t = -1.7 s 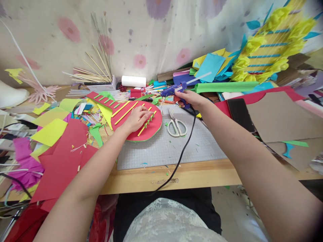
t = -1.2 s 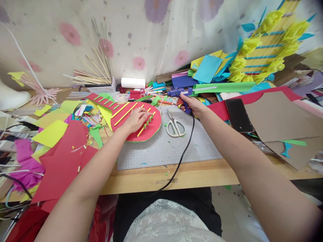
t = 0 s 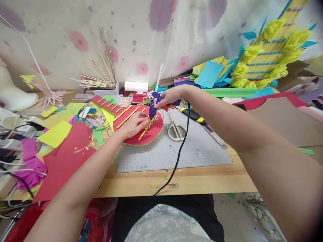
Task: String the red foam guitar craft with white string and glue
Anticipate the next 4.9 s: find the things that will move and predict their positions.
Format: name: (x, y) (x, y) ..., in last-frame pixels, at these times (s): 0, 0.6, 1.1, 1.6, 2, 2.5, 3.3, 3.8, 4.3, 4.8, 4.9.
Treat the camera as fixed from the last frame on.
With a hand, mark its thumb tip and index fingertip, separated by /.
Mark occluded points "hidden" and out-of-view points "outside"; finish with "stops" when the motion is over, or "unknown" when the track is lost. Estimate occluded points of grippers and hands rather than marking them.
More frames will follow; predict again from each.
blue hot glue gun: (156, 102) (154, 103) (154, 104) (163, 94) (180, 89) (179, 95) (152, 104) (149, 107) (147, 108) (169, 88) (186, 90)
left hand: (148, 121)/(152, 122) (149, 122)/(152, 123) (149, 122)/(152, 123) (148, 122)/(151, 122) (147, 121)/(150, 122) (144, 119)/(148, 123) (148, 125)/(147, 128) (149, 126)/(147, 130) (150, 127)/(150, 130) (132, 114)/(137, 111) (122, 113)/(128, 107)
right hand: (154, 111)/(164, 109) (153, 113)/(164, 109) (154, 112)/(162, 108) (161, 101)/(167, 100) (175, 93)/(179, 100) (175, 98)/(179, 106) (149, 111)/(161, 110) (149, 115)/(159, 110) (148, 116)/(155, 108) (167, 94)/(171, 98) (180, 97)/(182, 102)

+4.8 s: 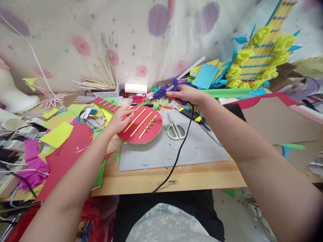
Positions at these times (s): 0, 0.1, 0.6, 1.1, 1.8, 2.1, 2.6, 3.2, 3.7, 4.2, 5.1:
red foam guitar: (130, 120) (128, 120) (127, 120) (127, 120) (120, 120) (120, 115) (132, 118) (142, 112) (142, 110) (131, 101) (128, 121)
blue hot glue gun: (168, 89) (184, 91) (186, 112) stops
left hand: (133, 114)/(137, 111) (123, 114)/(128, 107) (108, 117)/(117, 106) (112, 112)/(119, 102) (100, 113)/(104, 105) (98, 117)/(98, 108) (113, 126)/(111, 118) (135, 122)/(128, 116) (133, 120)/(127, 113) (121, 119)/(114, 110) (111, 125)/(112, 115)
right hand: (166, 94)/(170, 98) (178, 97)/(180, 102) (182, 115)/(185, 114) (183, 116)/(188, 113) (183, 118)/(189, 114) (185, 121)/(190, 114) (189, 124)/(191, 117) (188, 124)/(192, 119) stops

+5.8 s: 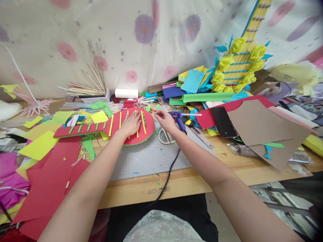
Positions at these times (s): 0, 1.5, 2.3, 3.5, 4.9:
red foam guitar: (117, 125) (118, 124) (118, 124) (118, 124) (122, 131)
left hand: (140, 120)/(141, 115) (143, 126)/(147, 120) (143, 126)/(147, 121) (143, 127)/(147, 121) (127, 119)/(129, 117)
right hand: (155, 116)/(154, 116) (149, 120)/(148, 121) (148, 122)/(146, 123) (147, 124)/(143, 125) (151, 112)/(152, 114)

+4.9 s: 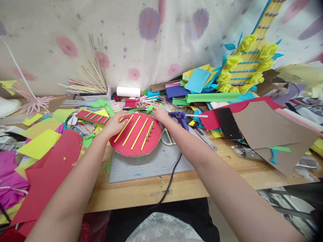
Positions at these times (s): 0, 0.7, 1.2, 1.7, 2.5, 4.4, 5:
white string: hidden (147, 100) (127, 99) (130, 125) (123, 99) (125, 130) (132, 129)
left hand: (129, 119)/(132, 116) (147, 112)/(148, 102) unknown
right hand: (154, 111)/(154, 114) (148, 96)/(151, 96) (156, 110)/(159, 110) (143, 102)/(147, 105) (155, 108)/(160, 109) (173, 113)/(175, 117) (169, 99)/(168, 95)

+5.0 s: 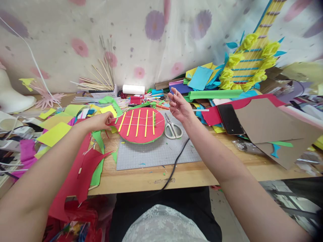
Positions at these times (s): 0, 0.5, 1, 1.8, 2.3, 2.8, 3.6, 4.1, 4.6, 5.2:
white string: (138, 122) (136, 121) (127, 118) (127, 122) (127, 122) (127, 122) (157, 125) (152, 127) (152, 123) (151, 124)
right hand: (173, 94)/(172, 90) (179, 89)/(177, 97) (172, 113)/(175, 115) (165, 121)/(166, 119) (166, 116)/(165, 114) (167, 122)/(167, 117) (163, 114)/(163, 113) (159, 116)/(160, 115) (157, 115)/(156, 116) (157, 121)/(154, 121)

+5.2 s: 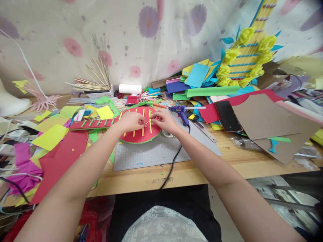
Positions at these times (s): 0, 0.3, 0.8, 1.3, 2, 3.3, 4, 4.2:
left hand: (143, 126)/(141, 127) (148, 129)/(149, 131) (152, 120)/(150, 121) (147, 118)/(146, 118) (150, 125)/(148, 126) (148, 118)/(146, 119) (147, 125)/(144, 126) (147, 122)/(144, 123)
right hand: (153, 120)/(151, 120) (153, 126)/(149, 124) (154, 125)/(155, 126) (154, 120)/(156, 122) (155, 122)/(153, 121) stops

